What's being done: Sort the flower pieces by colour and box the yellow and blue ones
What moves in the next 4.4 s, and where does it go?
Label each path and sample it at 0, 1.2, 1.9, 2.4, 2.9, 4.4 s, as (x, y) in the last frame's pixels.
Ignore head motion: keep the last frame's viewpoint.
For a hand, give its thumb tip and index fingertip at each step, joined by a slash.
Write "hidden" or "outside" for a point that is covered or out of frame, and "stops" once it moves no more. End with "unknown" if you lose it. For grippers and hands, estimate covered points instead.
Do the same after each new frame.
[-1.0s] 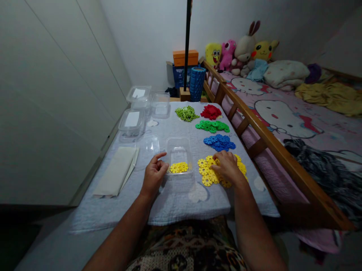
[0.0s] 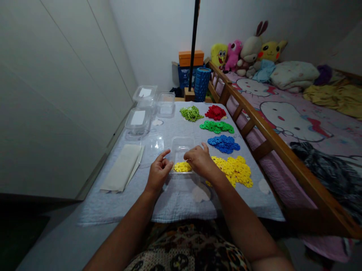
yellow flower piece: hidden (204, 157) (186, 159) (187, 160) (187, 160) hidden
yellow flower piece: hidden hidden hidden hidden (211, 158) (179, 161)
right hand: (189, 159)/(184, 161) (206, 155)/(207, 157) (187, 155)/(185, 158) (214, 154)/(213, 152) (214, 156)/(213, 156) (219, 177)/(215, 166)

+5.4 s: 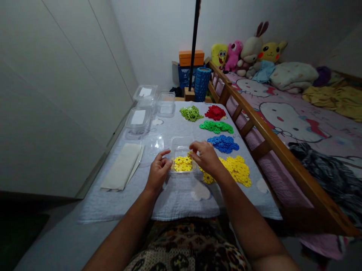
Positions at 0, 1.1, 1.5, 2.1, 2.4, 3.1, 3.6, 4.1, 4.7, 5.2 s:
yellow flower piece: hidden (208, 165) (204, 157) (179, 159) hidden hidden hidden hidden hidden hidden
yellow flower piece: hidden hidden hidden hidden hidden (230, 166) (210, 157) (184, 155) hidden hidden
right hand: (190, 154)/(188, 151) (205, 169)/(204, 164) (206, 155)/(206, 158) (182, 156)/(179, 158) (195, 153)/(193, 151) (229, 170)/(225, 163) (212, 155)/(210, 157) (185, 153)/(183, 153) (204, 148)/(202, 147) (214, 170)/(210, 163)

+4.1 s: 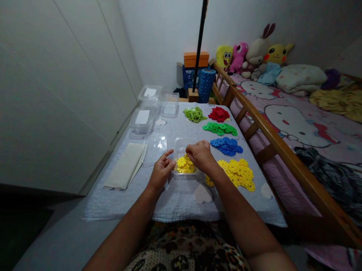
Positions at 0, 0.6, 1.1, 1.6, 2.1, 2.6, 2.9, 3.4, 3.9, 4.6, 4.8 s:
yellow flower piece: hidden hidden (218, 167) (218, 163) (186, 156) (187, 159) (190, 156) stops
yellow flower piece: hidden hidden hidden hidden hidden hidden hidden hidden (212, 168) (214, 163) (202, 154)
right hand: (188, 154)/(186, 155) (207, 150)/(205, 148) (216, 172)/(213, 166) (216, 163)/(214, 162) (187, 155)/(184, 154) (187, 158)/(184, 159) (206, 155)/(202, 153) (215, 174)/(212, 165) (210, 172)/(208, 167) (215, 161)/(215, 163) (206, 153)/(206, 156)

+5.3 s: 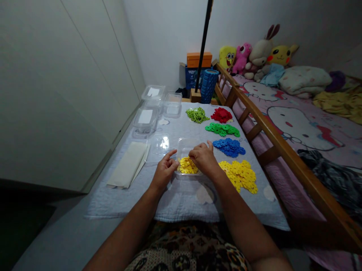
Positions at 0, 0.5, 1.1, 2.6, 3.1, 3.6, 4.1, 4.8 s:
yellow flower piece: hidden hidden (218, 167) (190, 157) hidden hidden hidden hidden
yellow flower piece: hidden hidden hidden hidden (217, 169) (217, 168) (206, 157) (194, 156)
right hand: (191, 156)/(189, 159) (216, 160)/(214, 158) (216, 167)/(214, 166) (191, 157)/(187, 156) (223, 162)/(220, 159) (220, 169)/(217, 166) (210, 156)/(210, 159) (195, 155)/(193, 156)

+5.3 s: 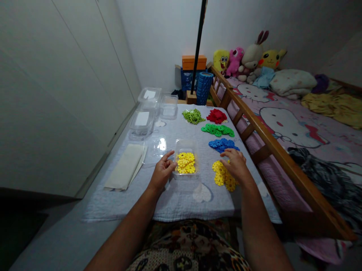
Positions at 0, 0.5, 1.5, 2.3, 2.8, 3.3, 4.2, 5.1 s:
yellow flower piece: hidden (222, 164) (195, 153) hidden hidden hidden hidden hidden
yellow flower piece: hidden hidden hidden hidden (235, 167) (230, 166) (189, 155) hidden
right hand: (222, 159)/(220, 156) (220, 167)/(219, 165) (196, 153)/(194, 155) (219, 159)/(217, 157) (231, 170)/(229, 164) (227, 166)/(227, 166) (189, 152)/(187, 154) (218, 167)/(218, 162)

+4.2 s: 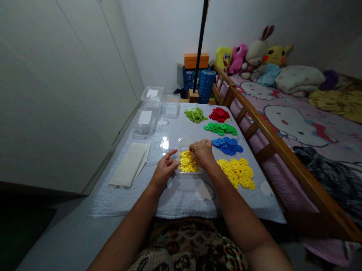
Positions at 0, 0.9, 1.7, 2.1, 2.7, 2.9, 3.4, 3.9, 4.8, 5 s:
yellow flower piece: hidden (219, 164) (217, 164) (209, 154) (194, 152) hidden hidden hidden hidden hidden
yellow flower piece: hidden hidden hidden hidden hidden hidden (223, 163) (217, 163) (192, 151) (190, 152)
right hand: (191, 150)/(189, 153) (221, 165)/(220, 161) (217, 165)/(216, 162) (211, 154)/(212, 157) (195, 153)/(194, 154) (202, 151)/(200, 150) (221, 167)/(221, 161) (218, 163)/(217, 163) (194, 150)/(191, 152) (192, 152)/(189, 153)

